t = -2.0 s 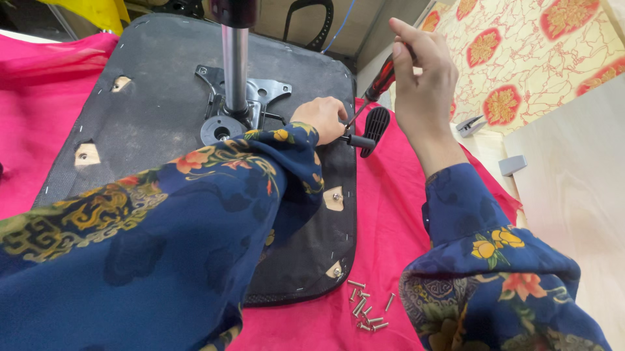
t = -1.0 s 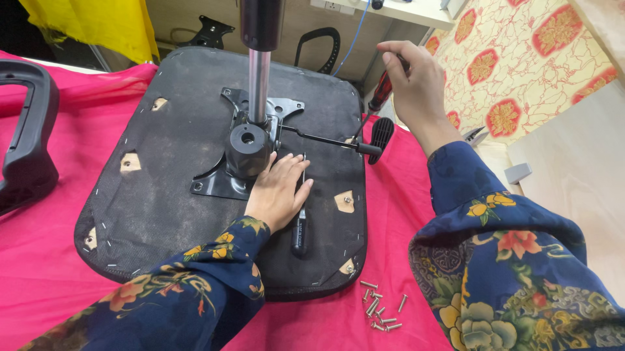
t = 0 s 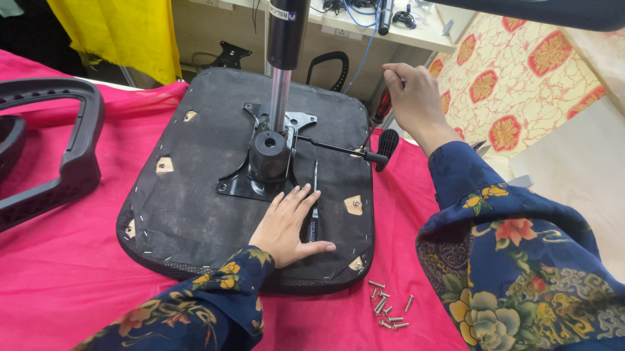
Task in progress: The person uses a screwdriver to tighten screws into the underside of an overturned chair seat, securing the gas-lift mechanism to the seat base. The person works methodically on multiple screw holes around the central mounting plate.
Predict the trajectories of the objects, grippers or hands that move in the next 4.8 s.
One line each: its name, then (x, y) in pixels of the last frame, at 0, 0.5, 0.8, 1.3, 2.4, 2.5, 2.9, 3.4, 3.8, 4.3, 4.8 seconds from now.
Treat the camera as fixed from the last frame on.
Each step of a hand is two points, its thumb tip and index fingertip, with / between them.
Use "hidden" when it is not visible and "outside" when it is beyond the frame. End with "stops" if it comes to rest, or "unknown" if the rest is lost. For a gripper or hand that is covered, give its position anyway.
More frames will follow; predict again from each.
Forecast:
left hand: (332, 248)/(313, 190) (330, 243)/(311, 190) (328, 241)/(312, 191) stops
right hand: (391, 76)/(389, 69) (399, 77)/(398, 66) (398, 77)/(399, 68) (397, 78)/(394, 68) (398, 73)/(392, 54) (397, 73)/(392, 53) (401, 69)/(397, 52) (397, 70)/(392, 52) (398, 71)/(393, 57) (401, 78)/(396, 61) (396, 72)/(388, 69)

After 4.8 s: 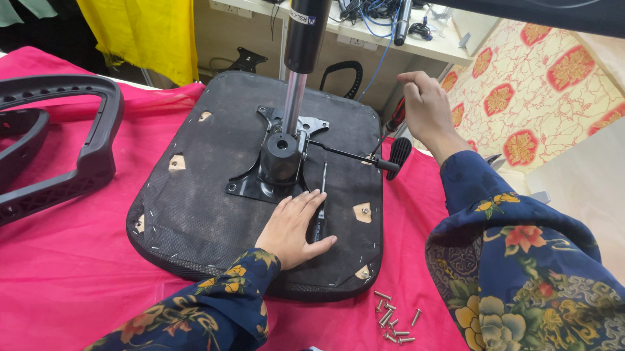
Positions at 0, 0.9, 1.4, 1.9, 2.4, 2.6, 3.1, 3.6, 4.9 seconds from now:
right hand: (409, 78)/(402, 74) (409, 76)/(396, 70) (412, 82)/(406, 70) (405, 83)/(404, 72) (403, 81)/(398, 68) (395, 87)/(392, 84) (403, 89)/(399, 84) (409, 85)/(402, 82) (409, 82)/(400, 72)

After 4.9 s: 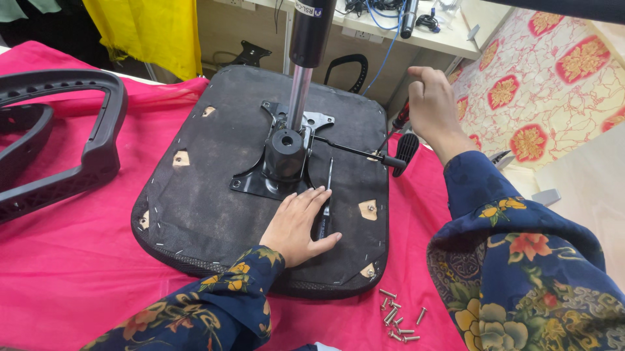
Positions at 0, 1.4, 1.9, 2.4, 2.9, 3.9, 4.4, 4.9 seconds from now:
right hand: (421, 77)/(412, 66) (422, 81)/(418, 77) (426, 78)/(420, 73) (421, 78)/(414, 77) (426, 79)/(417, 71) (421, 81)/(414, 80) (418, 85)/(413, 90) (420, 89)/(416, 87)

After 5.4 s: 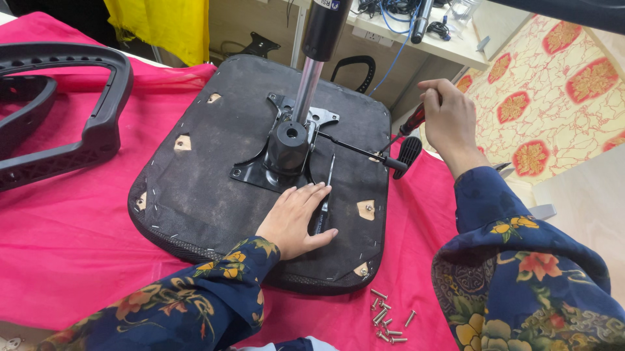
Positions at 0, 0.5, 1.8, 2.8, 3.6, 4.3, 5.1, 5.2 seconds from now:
right hand: (433, 92)/(424, 89) (433, 88)/(427, 83) (424, 90)/(418, 91) (421, 88)/(415, 92) (414, 87)/(411, 94) (411, 90)/(415, 97) (421, 87)/(421, 93) (426, 85)/(417, 89)

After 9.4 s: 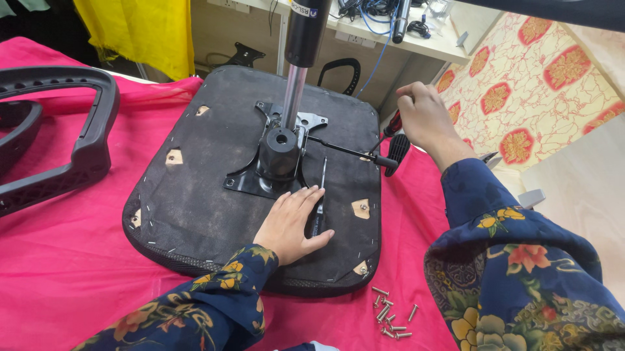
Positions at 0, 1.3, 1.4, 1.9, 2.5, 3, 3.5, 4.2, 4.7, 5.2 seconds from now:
right hand: (404, 91)/(400, 89) (403, 98)/(401, 96) (401, 98)/(401, 104) (399, 98)/(396, 102) (405, 105)/(404, 107) (401, 107)/(406, 101) (397, 106)/(403, 93) (397, 90)/(399, 92) (402, 87)/(393, 91) (406, 88)/(401, 92)

